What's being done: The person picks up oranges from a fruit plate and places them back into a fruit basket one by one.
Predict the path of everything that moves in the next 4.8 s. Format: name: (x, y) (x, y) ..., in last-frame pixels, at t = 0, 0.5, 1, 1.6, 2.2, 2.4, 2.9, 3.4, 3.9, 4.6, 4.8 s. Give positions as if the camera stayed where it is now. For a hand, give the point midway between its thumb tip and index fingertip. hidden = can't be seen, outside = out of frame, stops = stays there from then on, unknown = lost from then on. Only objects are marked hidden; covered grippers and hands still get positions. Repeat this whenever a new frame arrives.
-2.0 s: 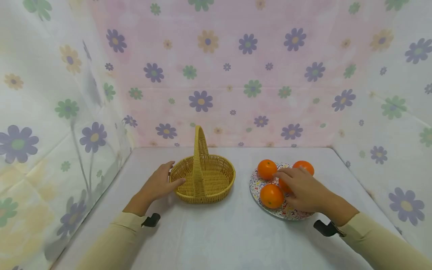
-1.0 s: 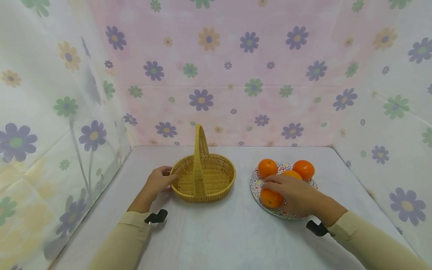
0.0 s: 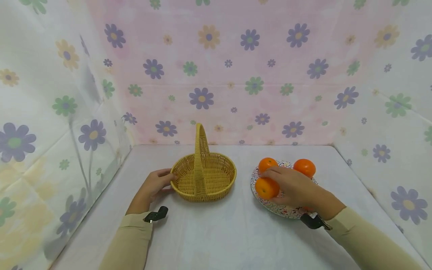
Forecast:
orange: (267, 187) (254, 177) (244, 169) (226, 171) (216, 171) (213, 172) (204, 173) (197, 179) stops
right hand: (260, 190) (250, 178) (239, 170) (222, 171) (212, 171) (208, 171) (199, 174) (195, 177) (194, 179) (192, 179) (194, 176)

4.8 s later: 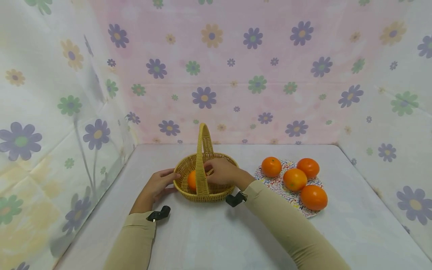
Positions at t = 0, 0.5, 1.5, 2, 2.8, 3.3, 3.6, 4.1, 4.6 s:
right hand: (197, 175) (204, 169) (236, 157) (253, 153) (262, 158) (263, 162) (263, 163) (263, 162) (263, 158)

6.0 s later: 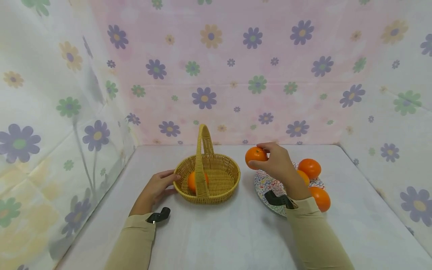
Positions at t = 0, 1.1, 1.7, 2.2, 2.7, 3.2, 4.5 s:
orange: (256, 157) (231, 163) (225, 169) (221, 174) (217, 178) (215, 179) (211, 183)
right hand: (249, 154) (223, 160) (217, 166) (213, 171) (210, 176) (208, 177) (204, 181)

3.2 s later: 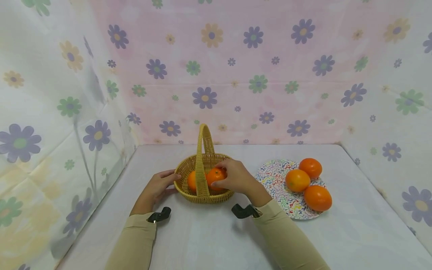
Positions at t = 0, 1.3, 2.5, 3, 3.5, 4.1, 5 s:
right hand: (209, 176) (205, 181) (203, 182) (204, 181) (205, 181) (206, 180) (229, 174)

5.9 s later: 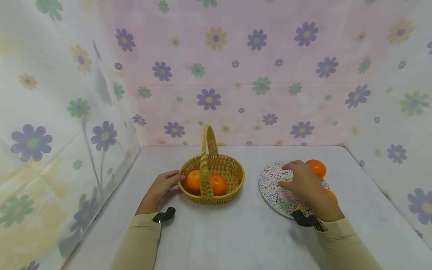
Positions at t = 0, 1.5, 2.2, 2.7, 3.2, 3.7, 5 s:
yellowish orange: hidden (292, 178) (290, 175) (282, 169) (274, 165) (263, 163) (238, 162)
right hand: (275, 176) (287, 178) (283, 176) (277, 170) (269, 165) (258, 164) (233, 165)

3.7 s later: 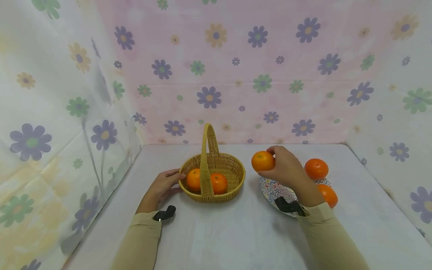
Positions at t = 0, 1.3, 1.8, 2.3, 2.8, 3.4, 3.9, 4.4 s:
yellowish orange: (263, 162) (238, 161) (231, 162) (225, 163) (221, 163) (213, 166) (210, 166) (208, 167)
right hand: (259, 163) (234, 163) (227, 164) (223, 165) (218, 165) (212, 167) (209, 168) (208, 168)

